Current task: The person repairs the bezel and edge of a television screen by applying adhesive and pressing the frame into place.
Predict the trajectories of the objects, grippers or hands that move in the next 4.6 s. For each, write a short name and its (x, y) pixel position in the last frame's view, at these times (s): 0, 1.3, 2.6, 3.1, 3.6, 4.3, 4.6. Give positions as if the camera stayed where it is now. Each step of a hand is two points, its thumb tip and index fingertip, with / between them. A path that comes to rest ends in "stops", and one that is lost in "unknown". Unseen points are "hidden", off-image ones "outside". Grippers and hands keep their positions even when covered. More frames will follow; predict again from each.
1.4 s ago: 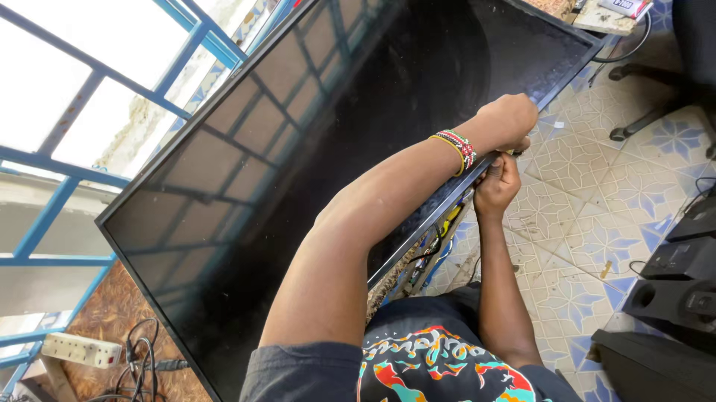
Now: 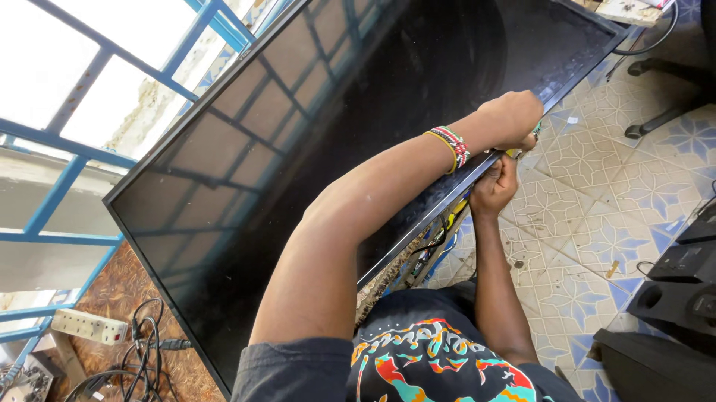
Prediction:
black flat-screen television: (347, 151) (344, 130) (328, 186) (336, 174) (329, 159) (330, 144) (333, 139)
thin clear tester screwdriver: hidden (468, 182) (437, 224) (453, 217) hidden hidden hidden
left hand: (529, 138)/(520, 128) (483, 157)/(469, 134) (177, 317)/(180, 303) (214, 319)/(185, 326) (494, 183)/(475, 145) (497, 137)/(504, 114) (501, 113)/(500, 119)
right hand: (503, 157)/(491, 156) (453, 178)/(459, 172) (415, 212)/(421, 206) (431, 208)/(436, 205) (466, 194)/(466, 189) (476, 166)/(475, 168) (478, 159)/(473, 161)

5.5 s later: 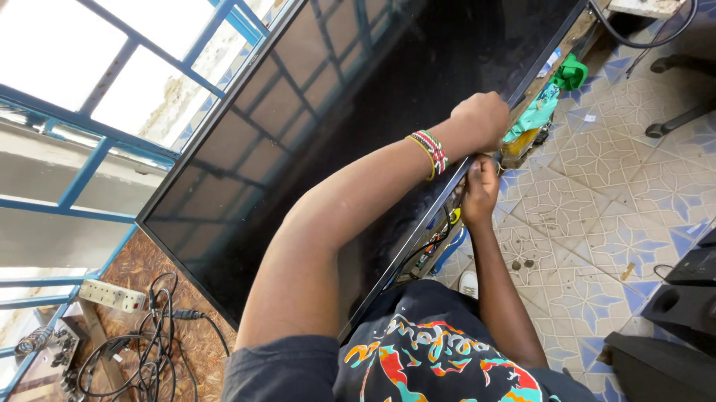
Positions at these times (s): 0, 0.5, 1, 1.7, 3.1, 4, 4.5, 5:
black flat-screen television: (352, 128) (347, 132) (350, 130) (346, 142) (342, 153) (337, 155) (337, 154) (329, 156)
left hand: (498, 136)/(487, 128) (490, 135)/(481, 131) (490, 137)/(481, 123) (458, 182)/(445, 170) (459, 165)/(464, 163) (474, 163)/(464, 160) (475, 161)/(463, 152) (463, 172)/(455, 168)
right hand: (478, 162)/(466, 157) (470, 164)/(465, 167) (473, 160)/(460, 164) (464, 187)/(452, 184) (448, 196)/(446, 209) (451, 190)/(445, 193) (454, 190)/(443, 196) (447, 201)/(439, 200)

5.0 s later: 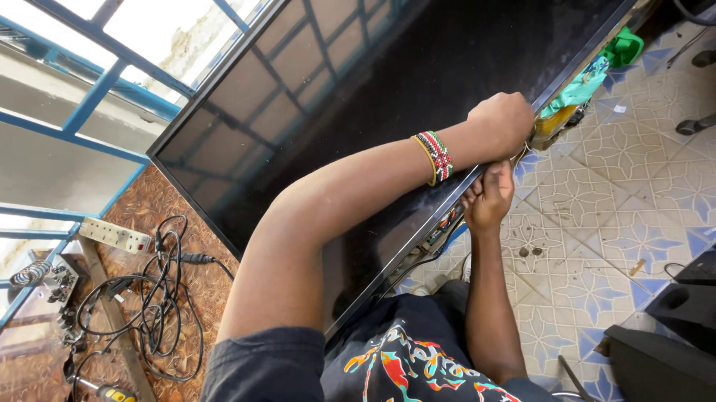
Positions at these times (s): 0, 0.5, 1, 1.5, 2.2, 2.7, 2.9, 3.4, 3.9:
left hand: (516, 136)/(506, 132) (515, 135)/(509, 133) (512, 133)/(506, 137) (516, 142)/(508, 137) (532, 126)/(530, 104) (536, 125)/(531, 107) (542, 128)/(530, 106) (523, 112)/(530, 108) (528, 122)/(531, 108)
right hand: (497, 165)/(488, 163) (490, 167)/(480, 163) (489, 168)/(482, 160) (496, 161)/(483, 162) (486, 162)/(475, 164) (488, 169)/(484, 169) (504, 144)/(501, 155) (506, 142)/(501, 146) (512, 138)/(503, 146)

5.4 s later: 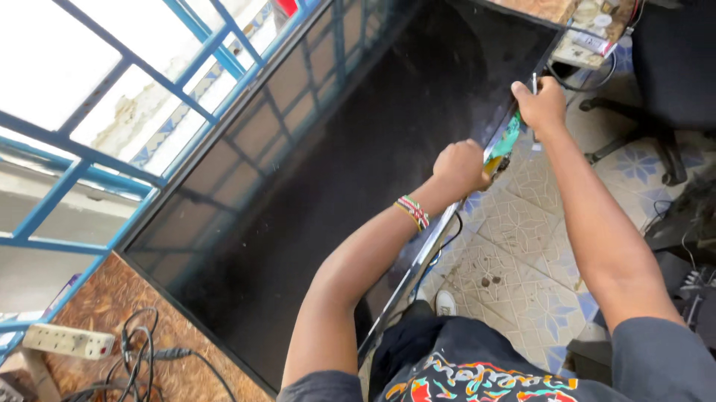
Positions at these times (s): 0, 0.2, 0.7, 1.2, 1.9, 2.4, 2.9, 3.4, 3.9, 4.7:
black flat-screen television: (347, 168) (349, 182) (362, 154) (382, 154) (395, 141) (423, 125) (422, 127) (410, 130) (415, 126) (434, 82)
thin clear tester screwdriver: (535, 92) (555, 70) (587, 33) (592, 10) (604, 4) outside (610, 14) (598, 5) outside outside
left hand: (483, 174)/(469, 159) (483, 178)/(471, 166) (489, 158)/(494, 149) (542, 84)/(540, 82) (553, 67)/(551, 63) (565, 50)/(583, 53) (584, 32)/(583, 28) (629, 27)/(624, 26) (561, 48)/(580, 45) (558, 49)/(579, 49)
right hand: (510, 84)/(531, 80) (529, 61)/(539, 66) (561, 27)/(574, 24) (570, 22)/(583, 22) (579, 15)/(592, 15) (585, 10)/(600, 10) (577, 16)/(588, 25) (580, 16)/(597, 29) outside (571, 11)/(603, 29)

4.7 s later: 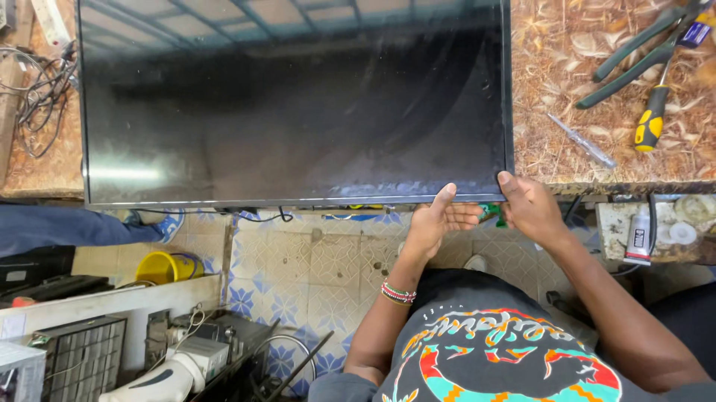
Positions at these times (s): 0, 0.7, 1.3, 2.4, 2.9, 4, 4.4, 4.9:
black flat-screen television: (300, 95) (301, 95) (299, 92) (351, 85) (346, 114) (357, 140) (345, 139) (338, 117)
thin clear tester screwdriver: (583, 142) (583, 142) (580, 146) hidden (517, 213) (534, 229) (508, 224) (513, 228)
left hand: (450, 186)/(476, 206) (512, 217)/(506, 207) (502, 209)/(495, 162) (503, 237)/(496, 184) (503, 232)/(498, 189) (496, 259)/(489, 271) (464, 222)/(496, 242) (471, 228)/(498, 243)
right hand: (500, 170)/(502, 216) (508, 180)/(521, 184) (581, 158)/(582, 149) (502, 196)/(492, 208) (499, 208)/(499, 210) (495, 223)/(500, 231) (483, 220)/(508, 235) (484, 229)/(504, 242)

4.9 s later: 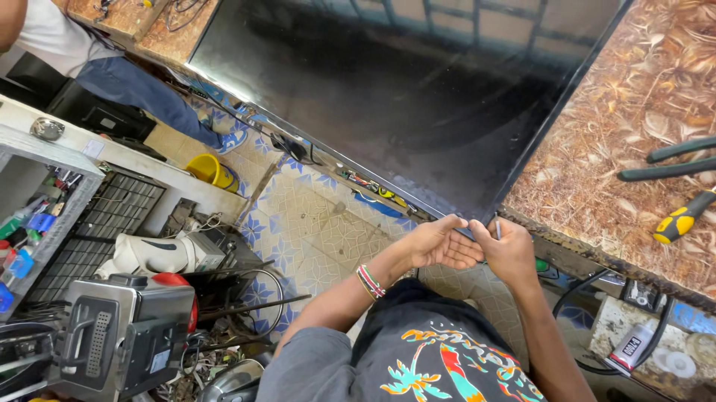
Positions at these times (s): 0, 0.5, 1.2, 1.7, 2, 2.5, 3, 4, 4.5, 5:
black flat-screen television: (403, 78) (386, 67) (377, 42) (372, 36) (369, 33) (380, 40) (391, 48) (385, 61) (380, 72) (380, 67)
thin clear tester screwdriver: (498, 230) (540, 205) (603, 166) (603, 166) (603, 166) (593, 166) (555, 185) (481, 220) (469, 230) (472, 231)
left hand: (466, 224)/(483, 249) (482, 221)/(486, 243) (472, 209)/(473, 242) (428, 207)/(434, 222) (452, 239)/(469, 191) (465, 233)/(481, 194) (464, 237)/(483, 194) (458, 235)/(465, 211) (437, 212)/(445, 237) (445, 213)/(448, 242)
right hand: (476, 226)/(486, 245) (562, 190)/(567, 200) (481, 216)/(487, 235) (472, 213)/(496, 239) (533, 188)/(528, 207) (590, 168)/(596, 158) (493, 216)/(480, 214) (466, 218)/(478, 244) (455, 224)/(451, 250) (458, 220)/(455, 247)

